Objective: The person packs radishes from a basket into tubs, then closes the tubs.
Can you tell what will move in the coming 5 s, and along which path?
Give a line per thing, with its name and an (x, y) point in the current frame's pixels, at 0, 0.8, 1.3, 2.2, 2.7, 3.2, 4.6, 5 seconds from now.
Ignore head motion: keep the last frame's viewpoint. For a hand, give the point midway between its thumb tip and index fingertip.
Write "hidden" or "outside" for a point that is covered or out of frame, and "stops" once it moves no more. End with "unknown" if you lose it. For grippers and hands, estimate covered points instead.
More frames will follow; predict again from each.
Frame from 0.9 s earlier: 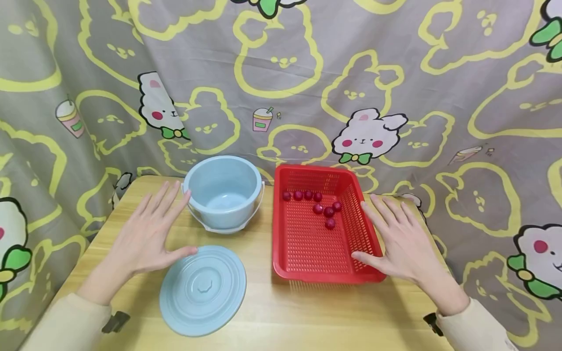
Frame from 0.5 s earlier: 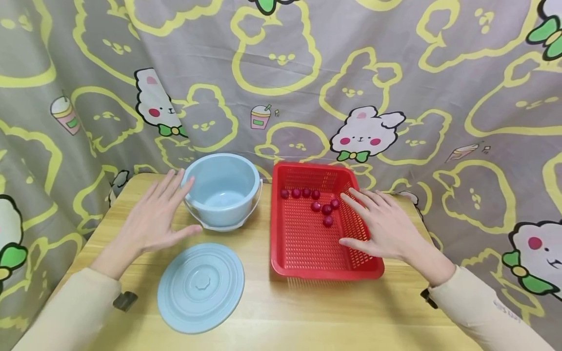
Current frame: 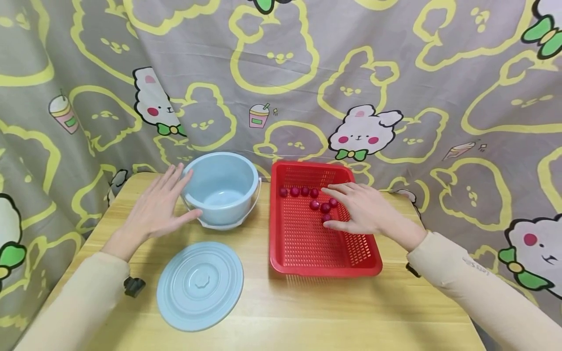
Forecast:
small red radish: (327, 218) (327, 218) (326, 217) (327, 218) (325, 215) (323, 206) (281, 179) (258, 175)
right hand: (324, 208) (322, 207) (325, 217) (325, 223) (324, 220) (322, 210) (278, 183) (256, 177)

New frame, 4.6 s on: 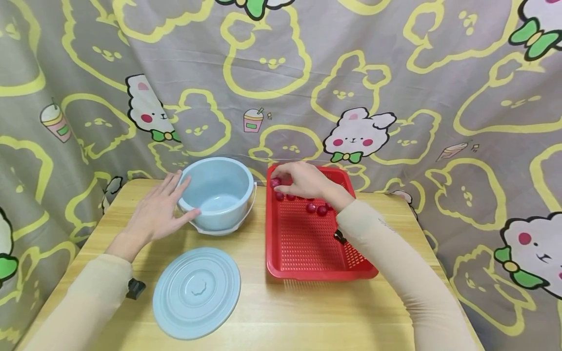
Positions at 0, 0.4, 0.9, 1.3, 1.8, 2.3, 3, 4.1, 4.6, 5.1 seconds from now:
small red radish: (276, 182) (253, 179) (229, 181) (222, 185) (226, 192) (230, 198) stops
right hand: (273, 186) (250, 181) (226, 184) (219, 188) (231, 177) (264, 165) (301, 175) (319, 196) (321, 204) (321, 210)

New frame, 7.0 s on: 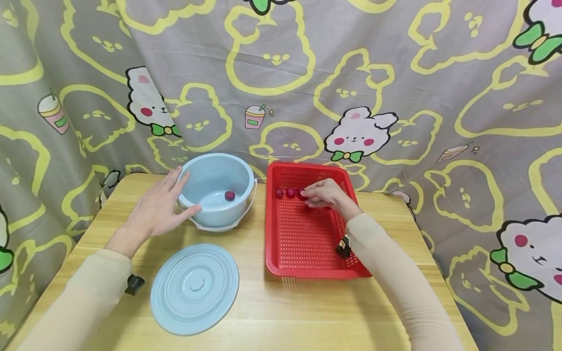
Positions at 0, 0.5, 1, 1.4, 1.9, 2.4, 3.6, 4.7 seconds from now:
small red radish: (304, 194) (292, 186) (275, 177) (253, 172) (226, 174) (213, 187) hidden hidden
right hand: (303, 193) (293, 185) (274, 175) (253, 170) (226, 172) (218, 175) (272, 166) (314, 183)

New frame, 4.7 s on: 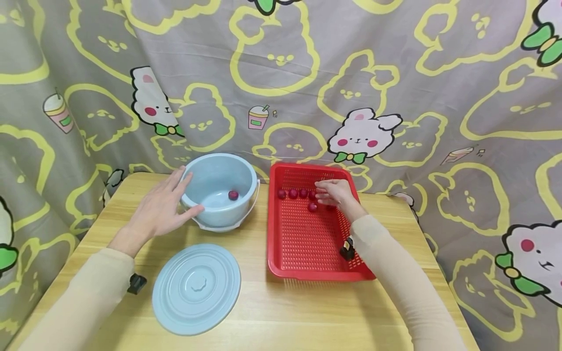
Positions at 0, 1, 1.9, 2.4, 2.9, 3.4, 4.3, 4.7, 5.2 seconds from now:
small red radish: (313, 207) (313, 207) (312, 206) (309, 206) (308, 204) (304, 199) (289, 186) (278, 179) (263, 174)
right hand: (317, 184) (316, 200) (312, 205) (310, 205) (308, 202) (304, 198) (289, 183) (278, 177) (262, 172)

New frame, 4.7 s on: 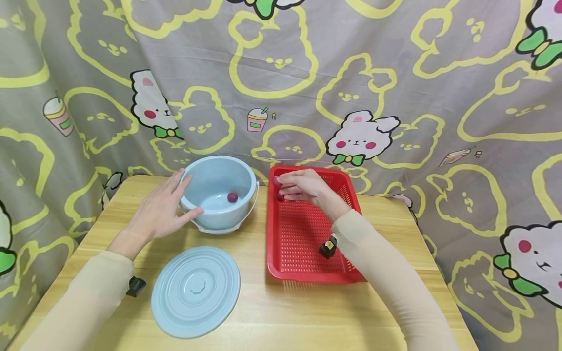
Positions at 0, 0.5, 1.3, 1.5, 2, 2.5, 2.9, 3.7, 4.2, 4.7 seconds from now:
small red radish: (278, 180) (262, 176) (231, 174) (226, 175) (208, 204) stops
right hand: (277, 179) (261, 174) (229, 173) (224, 174) (225, 174) (245, 170) (272, 167) (306, 170) (314, 178) (317, 184)

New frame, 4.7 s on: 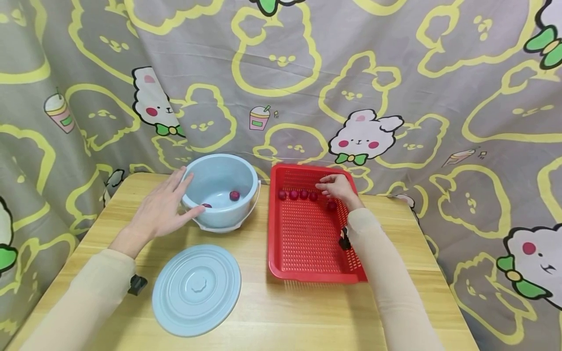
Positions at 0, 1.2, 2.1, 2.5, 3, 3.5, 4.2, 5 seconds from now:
small red radish: (313, 196) (313, 196) (313, 196) (314, 194) (310, 191) (302, 183) (290, 175) (258, 169)
right hand: (319, 184) (315, 195) (314, 197) (314, 192) (306, 188) (300, 182) (288, 174) (257, 169)

